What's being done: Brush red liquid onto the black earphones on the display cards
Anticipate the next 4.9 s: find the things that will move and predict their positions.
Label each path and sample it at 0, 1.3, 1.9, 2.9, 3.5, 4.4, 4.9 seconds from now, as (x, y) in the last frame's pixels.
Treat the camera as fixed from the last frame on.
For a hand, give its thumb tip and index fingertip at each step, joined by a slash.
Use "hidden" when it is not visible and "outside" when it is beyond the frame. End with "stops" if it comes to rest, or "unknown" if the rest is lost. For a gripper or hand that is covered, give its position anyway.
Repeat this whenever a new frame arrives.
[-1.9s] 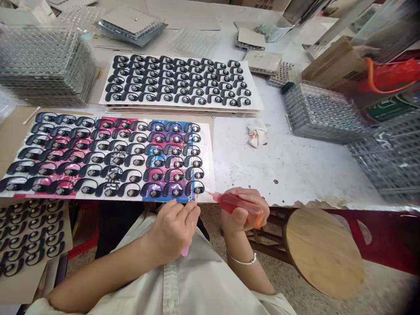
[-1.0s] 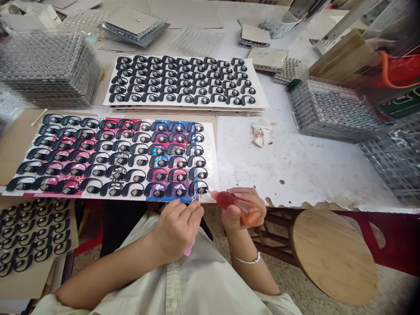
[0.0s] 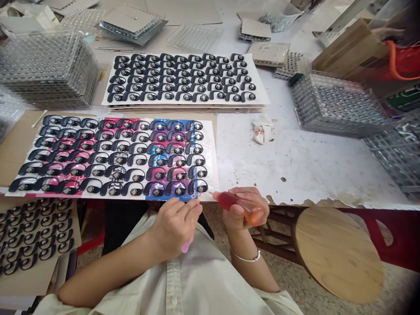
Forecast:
pink applicator stick: (187, 241) (177, 212) (177, 200) stops
left hand: (198, 208)/(201, 209) (191, 202)/(199, 203) (191, 197)/(198, 198) stops
right hand: (232, 206)/(240, 197) (235, 198)/(240, 194) (234, 196)/(239, 194) (234, 204)/(238, 196) (230, 204)/(238, 197) (230, 206)/(236, 197) (226, 208)/(235, 198)

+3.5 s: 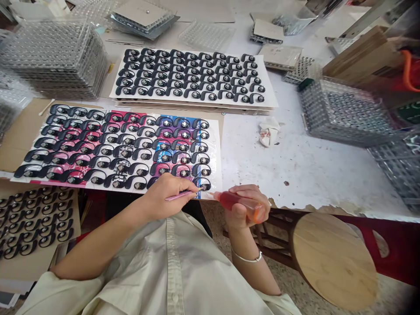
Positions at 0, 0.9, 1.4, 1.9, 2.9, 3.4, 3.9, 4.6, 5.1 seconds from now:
red liquid squeeze bottle: (240, 205) (240, 205) (235, 205) (235, 205) (275, 138) (267, 132) (257, 125) stops
pink applicator stick: (181, 195) (181, 194) (181, 194) (181, 195) (36, 172) outside outside (24, 185) (49, 206)
multicolored card of black earphones: (122, 150) (122, 150) (122, 150) (122, 150) (122, 150) (122, 150) (122, 150) (134, 154) (140, 160)
right hand: (234, 204)/(242, 197) (234, 205)/(240, 197) (230, 207)/(239, 198) (229, 206)/(239, 197) (271, 139)/(267, 128) unknown

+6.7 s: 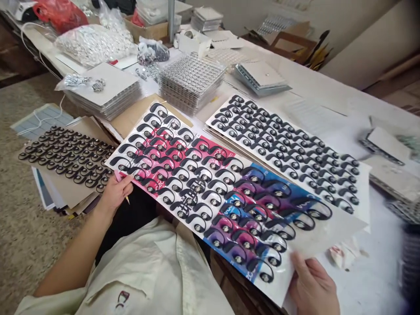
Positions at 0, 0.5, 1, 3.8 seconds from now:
multicolored card of black earphones: (207, 188) (208, 197) (213, 193) (92, 148)
right hand: (292, 250)/(292, 249) (287, 247)/(290, 244) (281, 246)/(289, 244) (396, 181)/(386, 183)

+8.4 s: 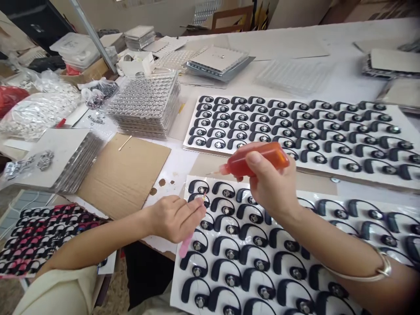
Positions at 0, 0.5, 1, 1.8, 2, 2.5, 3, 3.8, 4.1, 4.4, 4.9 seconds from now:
red liquid squeeze bottle: (256, 160) (233, 176) (221, 182) (216, 186) (217, 186) (217, 187) (240, 182) (230, 205) stops
pink applicator stick: (188, 238) (190, 237) (195, 242) (196, 242) (196, 243) (194, 242) (187, 239) (177, 233) stops
left hand: (199, 218)/(202, 209) (196, 215)/(200, 207) (199, 215)/(201, 208) (200, 215)/(200, 210) (200, 216)/(200, 209) (199, 216)/(200, 209) (197, 215)/(197, 207) (189, 206)/(194, 205) stops
right hand: (242, 153)/(237, 155) (215, 172)/(221, 168) (205, 181)/(210, 175) (200, 187)/(203, 179) (200, 188)/(203, 180) (201, 187)/(204, 178) (221, 185)/(227, 165) (214, 207)/(217, 189) (213, 206)/(216, 189) (213, 207)/(215, 190) (216, 206)/(217, 192)

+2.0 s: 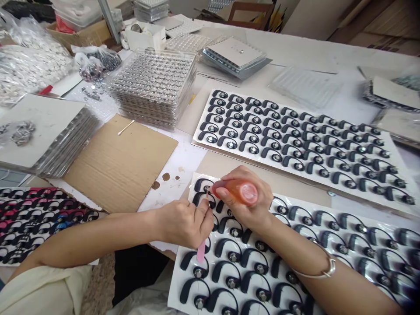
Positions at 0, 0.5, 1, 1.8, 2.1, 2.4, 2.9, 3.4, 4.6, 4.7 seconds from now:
red liquid squeeze bottle: (236, 191) (237, 191) (273, 191) (246, 211) (244, 211) (244, 211) (246, 213) stops
pink applicator stick: (201, 245) (200, 244) (192, 241) (184, 235) (184, 235) (183, 235) (182, 233) (180, 231) (179, 227) (179, 227)
left hand: (207, 217)/(208, 210) (206, 217)/(208, 210) (205, 216)/(205, 208) (199, 207)/(202, 206) (200, 207)/(202, 206) (200, 207)/(202, 206) (200, 205)/(202, 205) stops
right hand: (215, 189)/(222, 182) (216, 188)/(224, 180) (246, 191)/(257, 170) (225, 211)/(235, 193) (224, 209)/(233, 193) (225, 211)/(232, 194) (229, 210)/(235, 197) stops

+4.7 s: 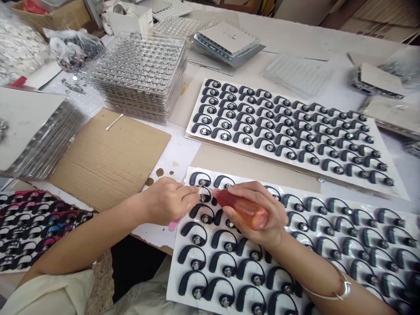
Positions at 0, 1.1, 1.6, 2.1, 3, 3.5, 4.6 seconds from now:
red liquid squeeze bottle: (241, 207) (237, 208) (234, 207) (269, 200) (239, 215) stops
pink applicator stick: (175, 223) (169, 179) (168, 179) (171, 231) (176, 259) stops
left hand: (194, 197)/(197, 199) (186, 177)/(190, 173) (186, 175)/(189, 172) (193, 207)/(198, 205) (196, 228)/(197, 220) stops
right hand: (223, 206)/(228, 191) (220, 206)/(224, 191) (217, 207)/(222, 192) (254, 195)/(255, 185) (222, 214)/(224, 197) (220, 219)/(223, 201) (222, 215)/(226, 200)

